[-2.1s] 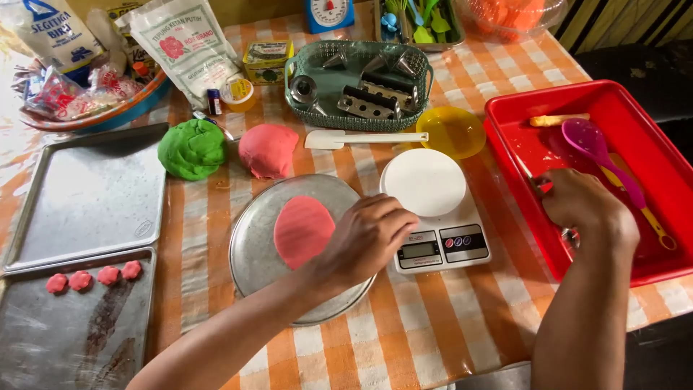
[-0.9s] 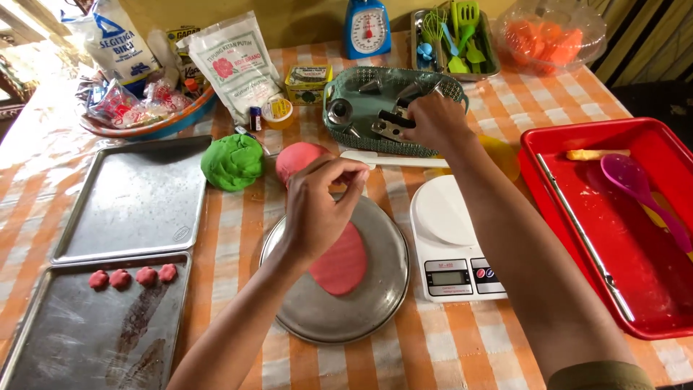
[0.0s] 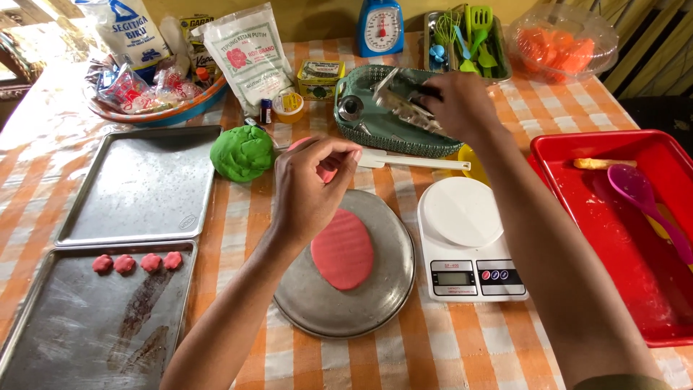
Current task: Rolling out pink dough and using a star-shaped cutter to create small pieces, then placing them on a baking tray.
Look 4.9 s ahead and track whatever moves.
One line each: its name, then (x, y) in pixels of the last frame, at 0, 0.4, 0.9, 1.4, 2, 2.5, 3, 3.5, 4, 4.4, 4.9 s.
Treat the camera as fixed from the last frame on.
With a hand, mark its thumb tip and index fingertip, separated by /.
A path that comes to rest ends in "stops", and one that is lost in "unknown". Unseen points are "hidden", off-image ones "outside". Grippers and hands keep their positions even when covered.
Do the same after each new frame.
metal flower cutter with black handle: hidden hidden (431, 84) (330, 160) (294, 228) (294, 249) (297, 248) (295, 250) (284, 252) (293, 251) (305, 248)
second metal cutter with black handle: (407, 106) (397, 119) (407, 124) stops
left hand: (357, 151)/(361, 155) (355, 152)/(360, 149) (346, 146)/(351, 148) (322, 145)/(323, 118) (308, 169)/(311, 152) (343, 204)/(345, 200) (340, 209)/(342, 205) (341, 210)/(337, 207) (333, 215)/(336, 214) (331, 211)/(334, 210) (348, 217)/(338, 212)
right hand: (424, 98)/(422, 96) (405, 122)/(418, 123) (449, 98)/(456, 86) (388, 185)/(367, 190) (338, 222)/(350, 217) (329, 221)/(343, 234) (323, 231)/(338, 241) (325, 234)/(341, 242) (337, 214)/(355, 224) (330, 239)/(350, 234) (334, 235)/(359, 242)

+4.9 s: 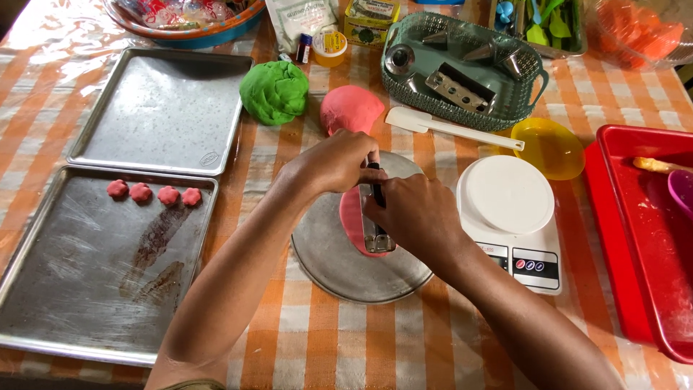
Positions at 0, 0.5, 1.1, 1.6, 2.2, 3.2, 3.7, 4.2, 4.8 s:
left hand: (386, 181)/(374, 174) (323, 179)/(329, 162) (335, 198)/(323, 171) (338, 198)/(326, 175) (347, 193)/(328, 169) (328, 187)/(323, 173) (324, 178)/(323, 169) (323, 183)/(318, 167) (326, 188)/(322, 171)
right hand: (369, 198)/(393, 209) (368, 202)/(391, 209) (360, 191)/(387, 206) (368, 192)/(388, 204) (367, 194)/(394, 209) (366, 189)/(391, 195) (381, 194)/(382, 172) (383, 196)/(380, 170) (375, 193)/(375, 170)

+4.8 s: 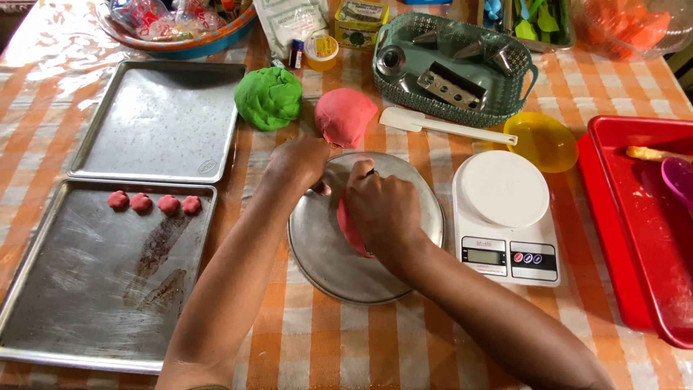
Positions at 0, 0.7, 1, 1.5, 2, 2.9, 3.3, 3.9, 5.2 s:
metal flower cutter with black handle: (367, 220) (366, 222) (373, 211) (378, 213) stops
flattened pink dough: (345, 221) (345, 221) (345, 221) (345, 221) (345, 221) (345, 221) (371, 234) (423, 214) (406, 202)
left hand: (324, 192)/(319, 175) (325, 198)/(316, 180) (328, 191)/(321, 175) (376, 221)/(357, 190) (377, 226)/(358, 195) (391, 216)/(366, 197) (385, 222)/(366, 197) (384, 224)/(367, 198) (390, 233)/(382, 161)
right hand: (372, 195)/(371, 172) (374, 199)/(373, 174) (373, 175)/(379, 162) (391, 210)/(388, 194) (390, 208)/(386, 193) (393, 218)/(387, 192) (401, 218)/(396, 198) (417, 197)/(401, 196) (385, 174)/(380, 169)

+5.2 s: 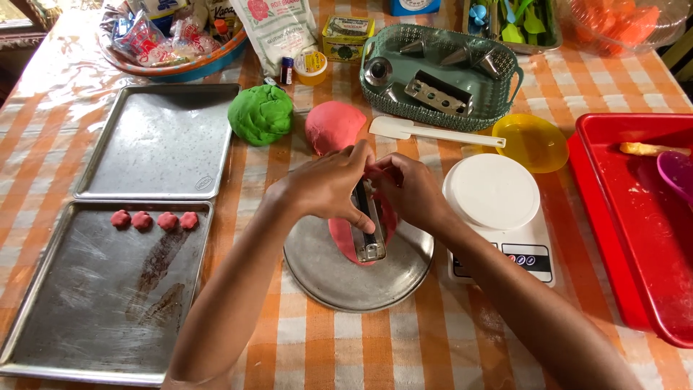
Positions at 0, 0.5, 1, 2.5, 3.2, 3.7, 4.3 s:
flattened pink dough: (379, 208) (375, 206) (375, 206) (342, 222) (340, 226) (342, 225) (350, 246)
left hand: (375, 238)/(365, 168) (342, 169)/(370, 159) (345, 170)/(363, 164) (328, 208)/(339, 180) (335, 228)/(343, 183) (350, 251)/(353, 170) (350, 268)/(350, 190)
right hand: (370, 180)/(366, 176) (382, 170)/(376, 162) (380, 184)/(375, 171) (346, 200)/(355, 178) (348, 200)/(357, 180) stops

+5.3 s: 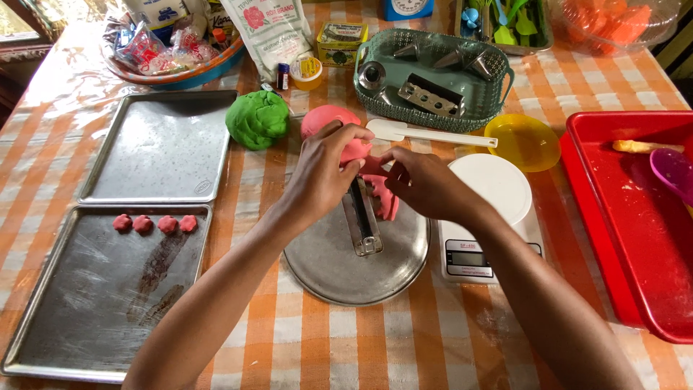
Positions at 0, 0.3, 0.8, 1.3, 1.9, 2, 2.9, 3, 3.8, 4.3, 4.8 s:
flattened pink dough: (371, 173) (371, 172) (379, 186) (383, 180) (393, 139) (393, 137) (393, 153) (398, 148) (410, 159) stops
left hand: (359, 161)/(371, 138) (364, 154)/(369, 136) (365, 170)/(376, 159) (374, 183)/(386, 166) (408, 153)/(401, 102) (406, 161)/(403, 103) (325, 181)/(327, 173) (326, 194)/(328, 181) (323, 206)/(329, 185) (325, 191)/(332, 182) (327, 200)/(330, 185)
right hand: (390, 183)/(379, 167) (384, 185)/(395, 190) (381, 201)/(390, 169) (382, 182)/(379, 170) (408, 128)/(417, 99) (405, 128)/(394, 125) (392, 170)/(386, 159) (401, 161)/(395, 154) (340, 212)/(345, 180) (340, 205)/(346, 177) (342, 203)/(347, 179)

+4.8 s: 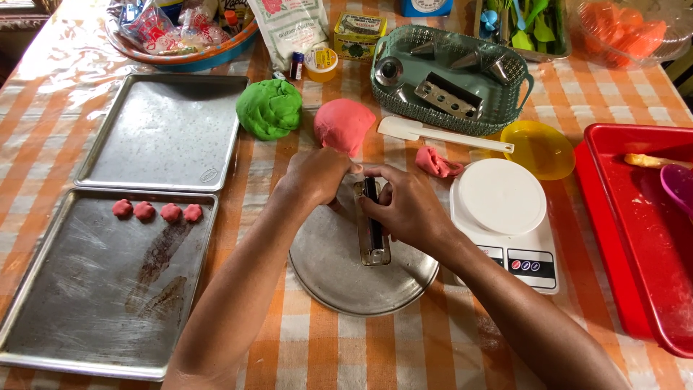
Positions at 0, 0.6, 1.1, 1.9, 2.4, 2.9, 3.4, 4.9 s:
metal flower cutter with black handle: (372, 221) (375, 216) (399, 202) (381, 214) (381, 214) (383, 216) (388, 215) (406, 215)
left hand: (338, 198)/(342, 181) (342, 208)/(339, 187) (344, 211)/(340, 173) (342, 227)/(358, 209) (348, 224)/(347, 216) (360, 231)/(351, 220) (361, 231)/(359, 218) (381, 228)/(378, 231)
right hand: (360, 202)/(364, 177) (364, 196)/(369, 170) (401, 175)/(395, 153) (375, 189)/(373, 165) (375, 189)/(374, 166) (380, 187)/(374, 168) (384, 187)/(378, 168) (399, 183)/(396, 166)

